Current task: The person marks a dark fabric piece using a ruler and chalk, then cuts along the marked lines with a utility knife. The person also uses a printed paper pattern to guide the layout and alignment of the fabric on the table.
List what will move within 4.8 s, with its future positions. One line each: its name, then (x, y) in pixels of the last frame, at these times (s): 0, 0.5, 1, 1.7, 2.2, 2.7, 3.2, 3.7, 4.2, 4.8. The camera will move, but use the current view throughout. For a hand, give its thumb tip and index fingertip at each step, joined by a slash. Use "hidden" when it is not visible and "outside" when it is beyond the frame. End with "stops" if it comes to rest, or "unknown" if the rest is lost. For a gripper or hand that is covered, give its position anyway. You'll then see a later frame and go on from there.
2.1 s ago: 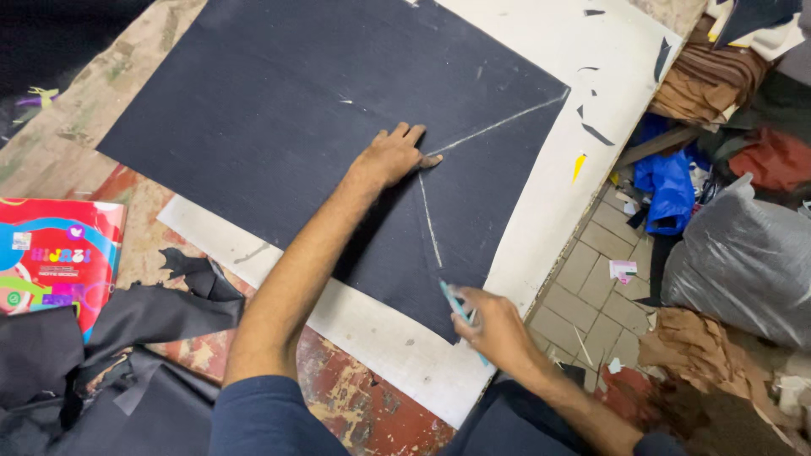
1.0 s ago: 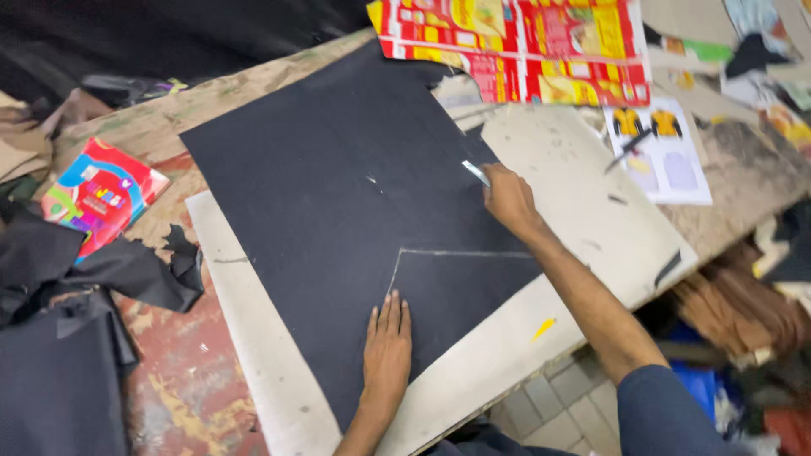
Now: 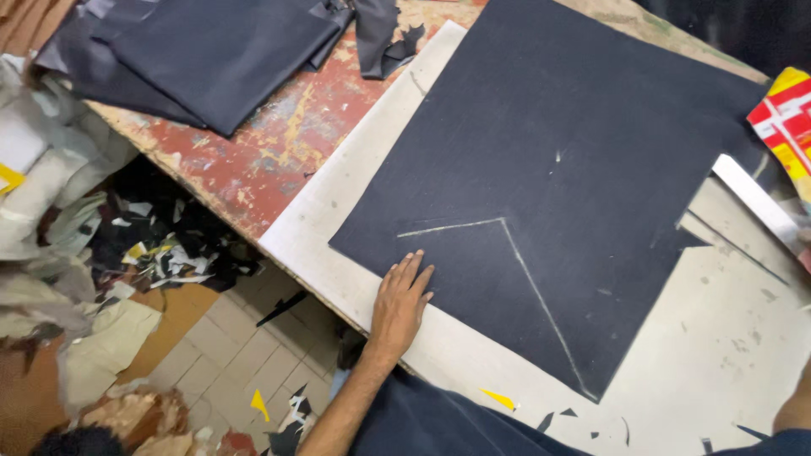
long steel ruler: (735, 210) (773, 224) outside (552, 205) (536, 223) (548, 226) (548, 227) (545, 225) (553, 235) (543, 231)
teal utility knife: (772, 229) outside outside (505, 198) (529, 224) (537, 223) (496, 213) (452, 211) (467, 221) (525, 233)
left hand: (428, 296)/(426, 268) (430, 304)/(427, 276) (423, 295)/(420, 267) (423, 291)/(420, 261) (375, 254)/(380, 235) (376, 256)/(379, 243) (388, 266)/(388, 249) (408, 287)/(404, 251) (404, 268)/(402, 242) (407, 256)/(414, 234)

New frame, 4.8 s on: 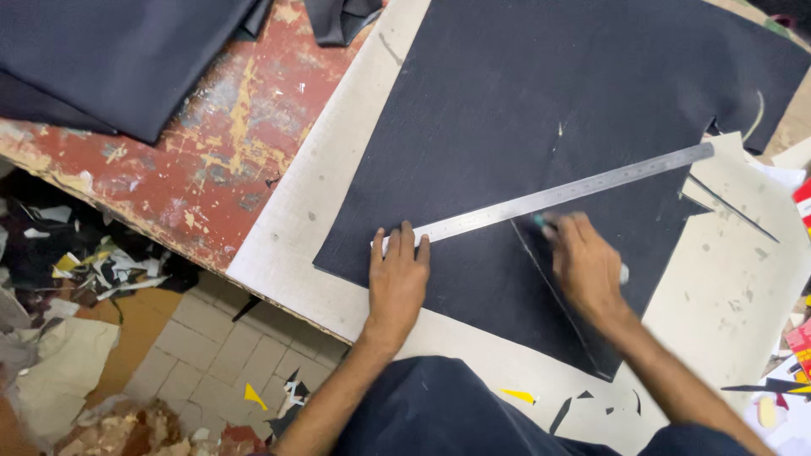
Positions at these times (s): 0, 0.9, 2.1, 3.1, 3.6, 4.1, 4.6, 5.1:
small angular dark fabric panel: hidden hidden outside (627, 349) (620, 344) stops
long steel ruler: (545, 199) (607, 213) stops
teal utility knife: (545, 224) (567, 338) outside outside outside (790, 454) outside outside
pale yellow tailor's chalk: hidden hidden hidden outside outside (786, 427) (759, 403) (752, 407)
left hand: (415, 261)/(421, 235) (418, 204)/(430, 186) unknown
right hand: (548, 242)/(548, 228) (538, 341)/(564, 329) outside outside (795, 451)/outside (725, 423)/(735, 405) (748, 406)/(756, 392) (737, 408)/(753, 396)

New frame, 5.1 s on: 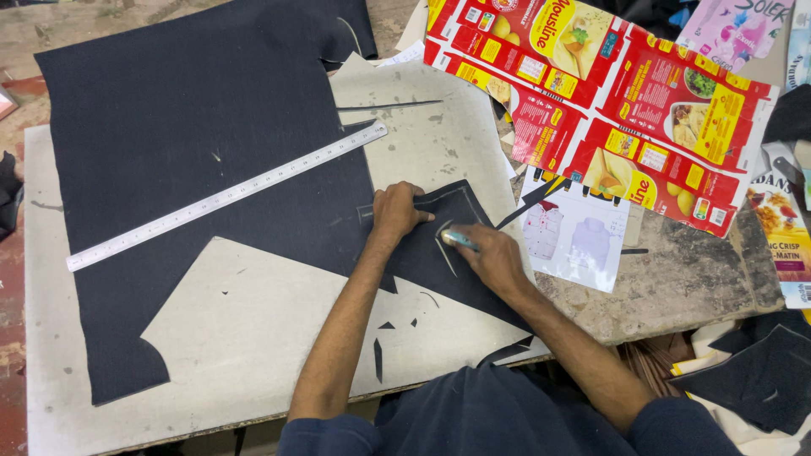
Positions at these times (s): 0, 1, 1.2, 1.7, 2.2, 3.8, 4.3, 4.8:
small angular dark fabric panel: (446, 251) (538, 304) (644, 293) (744, 334) (745, 361) stops
teal utility knife: (461, 239) (602, 350) (669, 398) (678, 365) (642, 332) (645, 237) stops
pale yellow tailor's chalk: (446, 237) (526, 181) stops
left hand: (431, 219)/(419, 194) (626, 274)/(661, 283) outside (766, 322)/outside (535, 325)/(546, 310) unknown
right hand: (455, 243)/(454, 226) (591, 345)/(589, 328) (667, 372)/(663, 359) (683, 351)/(700, 366) (649, 331)/(661, 319) (349, 204)/(348, 187) (359, 203)/(357, 183) (349, 190)/(346, 173)

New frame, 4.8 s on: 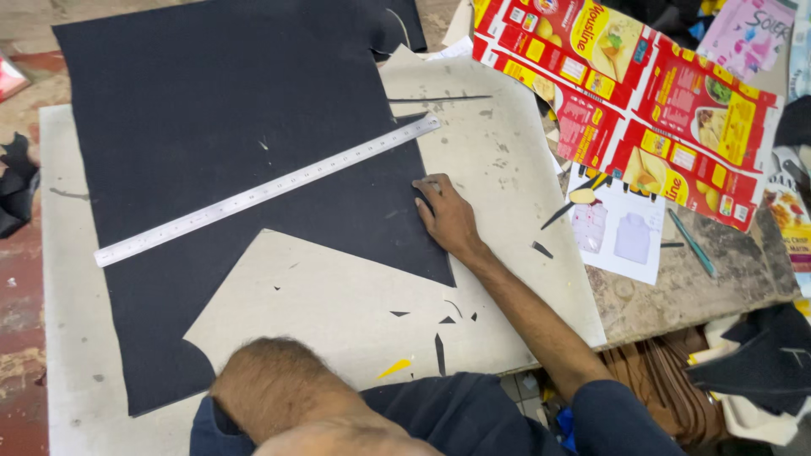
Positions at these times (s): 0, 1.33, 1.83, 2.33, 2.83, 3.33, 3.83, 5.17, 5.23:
large dark fabric sheet: (247, 146) (278, 151) (276, 148) (285, 148) (421, 223) (411, 228) (499, 84) (343, 194) (348, 192)
long steel ruler: (269, 190) (557, 121) stops
right hand: (418, 202)/(416, 186) (567, 207)/(580, 196) (422, 297)/(420, 276) (414, 350)/(345, 321) (553, 374)/(539, 349) (570, 376)/(553, 362) (703, 13)/(688, 18) (511, 276)/(513, 257) (484, 307)/(480, 281)

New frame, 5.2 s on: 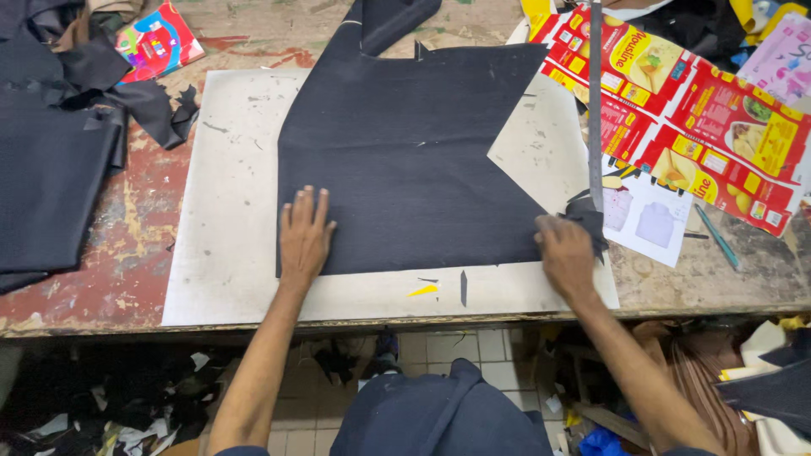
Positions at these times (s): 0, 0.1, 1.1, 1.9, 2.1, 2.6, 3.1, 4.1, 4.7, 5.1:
large dark fabric sheet: (399, 158) (403, 156) (418, 151) (406, 155) stops
long steel ruler: (596, 108) (596, 108) (596, 108) (596, 108) (596, 108) (596, 108) (596, 108) (632, 90) outside (423, 291)
left hand: (336, 222)/(322, 188) (366, 238)/(361, 202) (385, 121)/(361, 98) (337, 227)/(330, 193) (324, 240)/(322, 208) (289, 274)/(300, 254) (291, 283)/(299, 251) (498, 363)/(506, 348) (533, 297)/(533, 273) (381, 289)/(398, 301)
right hand: (536, 236)/(539, 219) (509, 261)/(507, 237) (564, 204)/(567, 207) (506, 223)/(517, 192) (509, 220)/(519, 189) (509, 222)/(516, 189) (511, 225)/(520, 192) (613, 165)/(622, 157) (625, 243)/(601, 242) (420, 356)/(414, 300)

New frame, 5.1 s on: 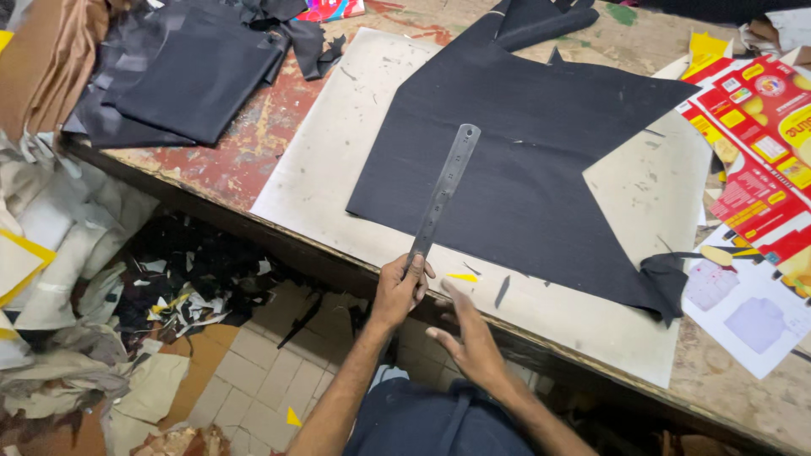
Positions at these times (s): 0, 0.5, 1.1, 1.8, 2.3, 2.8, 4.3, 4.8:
long steel ruler: (431, 222) (351, 233) (310, 236) (341, 209) (318, 275) (277, 304) (265, 267) (266, 269)
pale yellow tailor's chalk: (716, 255) (716, 255) (716, 255) (716, 255) (684, 230) (651, 204) (346, 189) (346, 191)
left hand: (420, 256)/(432, 276) (359, 246)/(358, 257) (338, 354)/(343, 353) (326, 226)/(328, 230) (332, 246)/(328, 253) (315, 236)/(309, 253) (307, 228)/(298, 242) (307, 229)/(298, 243)
right hand: (429, 331)/(446, 281) (341, 309)/(350, 289) (313, 271)/(314, 270) (388, 283)/(388, 266) (705, 274)/(702, 259) (645, 211)/(645, 208) (348, 192)/(336, 180) (348, 193)/(340, 186)

